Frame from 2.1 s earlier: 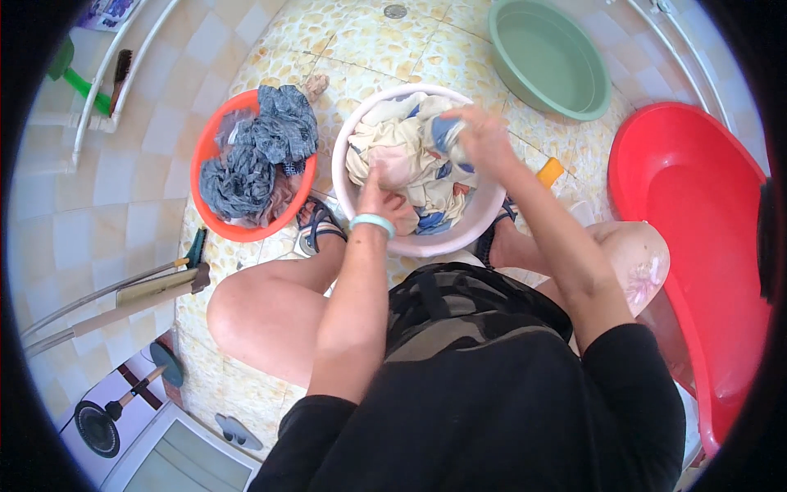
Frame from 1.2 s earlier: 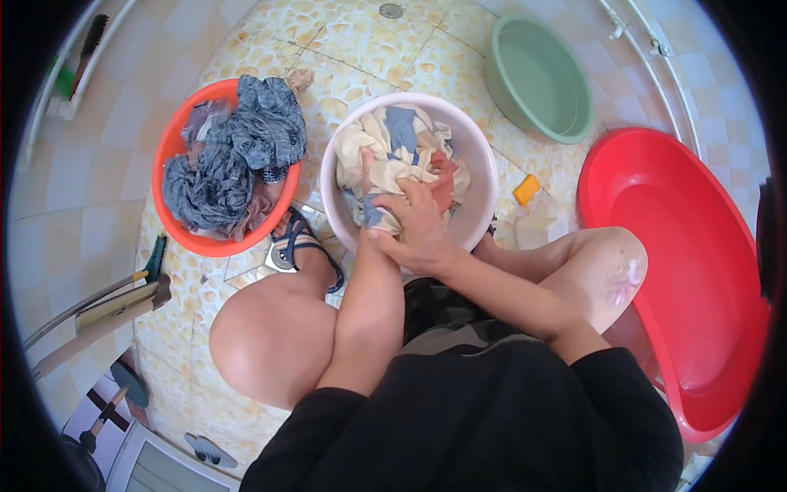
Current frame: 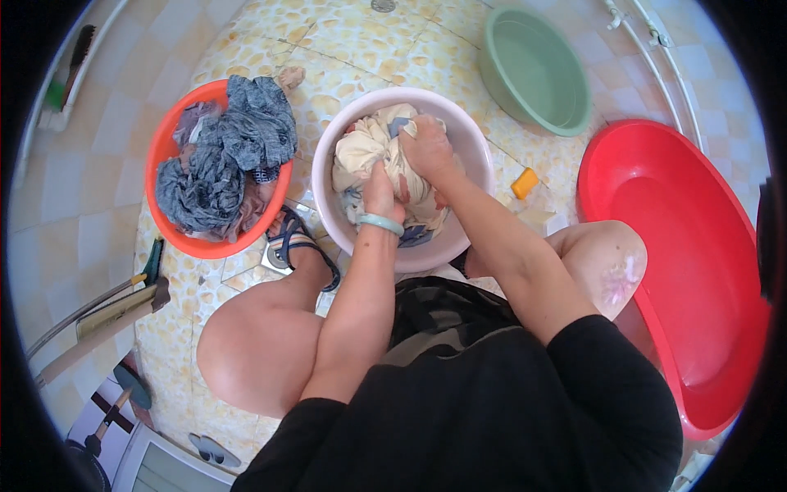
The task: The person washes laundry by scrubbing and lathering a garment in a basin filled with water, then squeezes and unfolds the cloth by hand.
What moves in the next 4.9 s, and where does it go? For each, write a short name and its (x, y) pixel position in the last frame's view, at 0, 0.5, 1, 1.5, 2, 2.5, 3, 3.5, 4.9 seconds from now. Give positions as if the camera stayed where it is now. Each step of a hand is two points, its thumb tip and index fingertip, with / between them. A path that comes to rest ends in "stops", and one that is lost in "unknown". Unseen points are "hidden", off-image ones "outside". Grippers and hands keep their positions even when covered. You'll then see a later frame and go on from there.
cream floral patterned cloth: (387, 162) (391, 165) (384, 165) (396, 181) (394, 184) (467, 165) (451, 148) (469, 169) (404, 186)
left hand: (373, 160)/(385, 155) (367, 158)/(382, 157) (387, 165)/(401, 165) (474, 200)/(464, 195) (471, 230)/(462, 222) (381, 182)/(368, 155) (333, 63)/(337, 59) (512, 64)/(505, 58) (128, 56)/(177, 22)
right hand: (397, 139)/(405, 132) (403, 148)/(402, 140) (417, 156)/(418, 156) (473, 147)/(455, 150) (452, 142)/(449, 138) (607, 119)/(588, 101) (554, 65)/(534, 58) (517, 90)/(512, 68) (380, 149)/(378, 148)

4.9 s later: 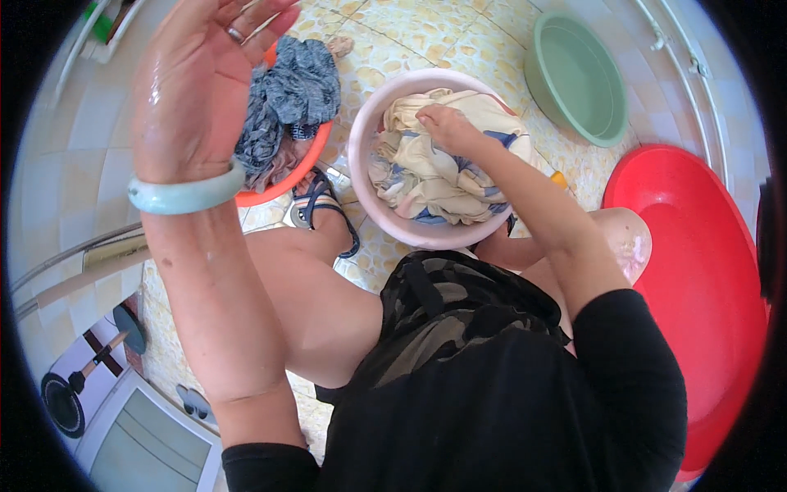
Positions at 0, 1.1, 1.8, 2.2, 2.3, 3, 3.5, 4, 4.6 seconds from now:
cream floral patterned cloth: (443, 162) (442, 156) (497, 170) (544, 128) (533, 126) (513, 86) (521, 88) (521, 89) (507, 96)
left hand: outside outside (516, 89)/(522, 74) (448, 85)/(433, 82) (421, 73)/(406, 74) outside outside outside outside
right hand: (426, 122)/(424, 122) (413, 152)/(414, 155) (636, 21)/(612, 7) unknown

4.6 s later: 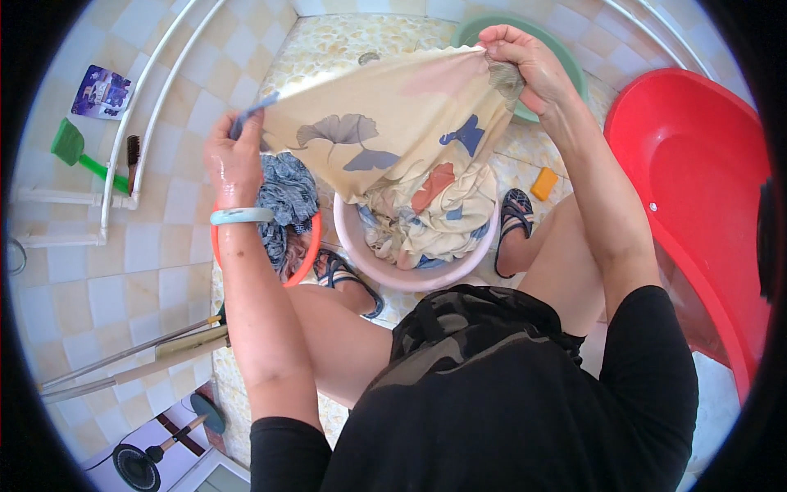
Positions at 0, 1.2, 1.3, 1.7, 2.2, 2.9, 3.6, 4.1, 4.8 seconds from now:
cream floral patterned cloth: (400, 148) (390, 179) (381, 178) (362, 181) (380, 157) (406, 179) (451, 152) (429, 167) (388, 163)
left hand: (259, 115)/(260, 119) (292, 88)/(296, 91) (239, 96)/(250, 94) (165, 144)/(181, 131) (216, 102)/(238, 97) (337, 68)/(342, 59) (422, 172)/(422, 166) (446, 149)/(416, 99) (368, 120)/(367, 89)
right hand: (490, 50)/(481, 39) (398, 181)/(388, 171) (417, 188)/(400, 173) (446, 164)/(435, 153) (463, 38)/(436, 28) (445, 103)/(425, 89) (516, 46)/(471, 24) (451, 71)/(416, 48) (375, 93)/(358, 45)

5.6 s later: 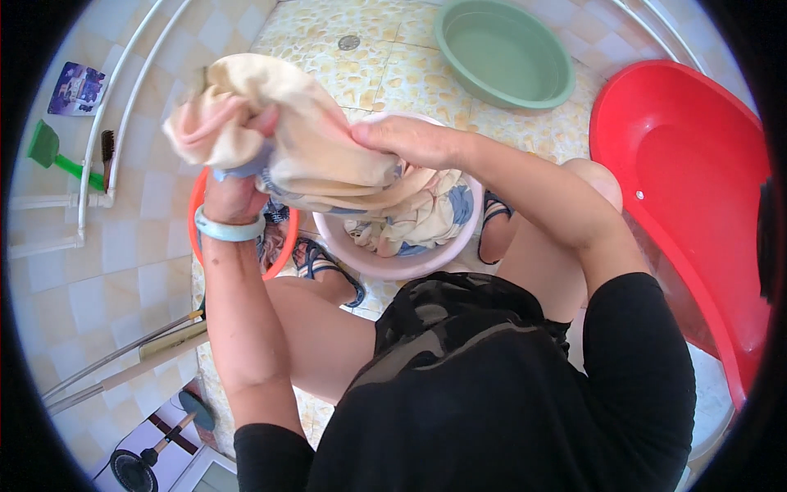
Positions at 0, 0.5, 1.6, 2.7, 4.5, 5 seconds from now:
cream floral patterned cloth: (338, 166) (326, 158) (309, 166) (357, 168) (318, 181) (350, 156)
left hand: (257, 119)/(256, 93) (177, 126)/(181, 108) (163, 124)/(188, 95) (316, 108)/(305, 84) (171, 116)/(214, 83) (240, 98)/(268, 87)
right hand: (362, 112)/(358, 149) (403, 144)/(397, 141) (327, 143)/(321, 137) (310, 100)/(317, 92) (334, 59)/(320, 75) (370, 62)/(349, 87)

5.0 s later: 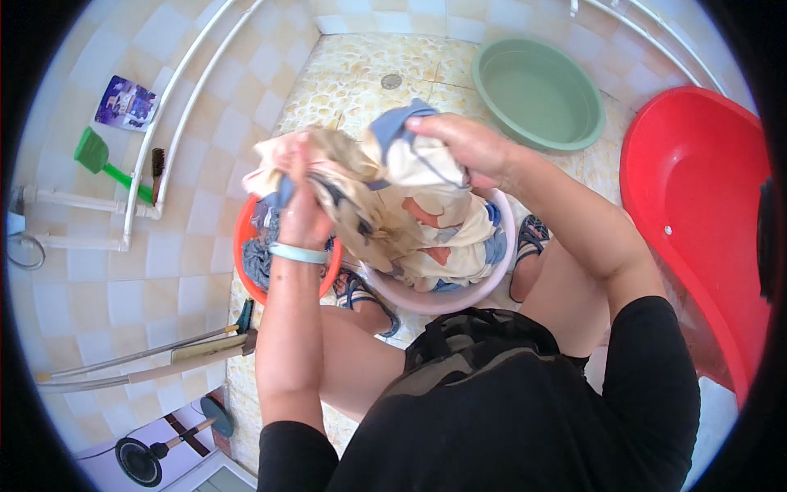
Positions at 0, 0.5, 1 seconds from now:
cream floral patterned cloth: (393, 203) (420, 210) (377, 225)
left hand: (296, 143)/(320, 133) (396, 162)/(381, 134) (207, 179)/(221, 153)
right hand: (412, 120)/(394, 142) (404, 160)/(386, 153) (449, 236)/(439, 223)

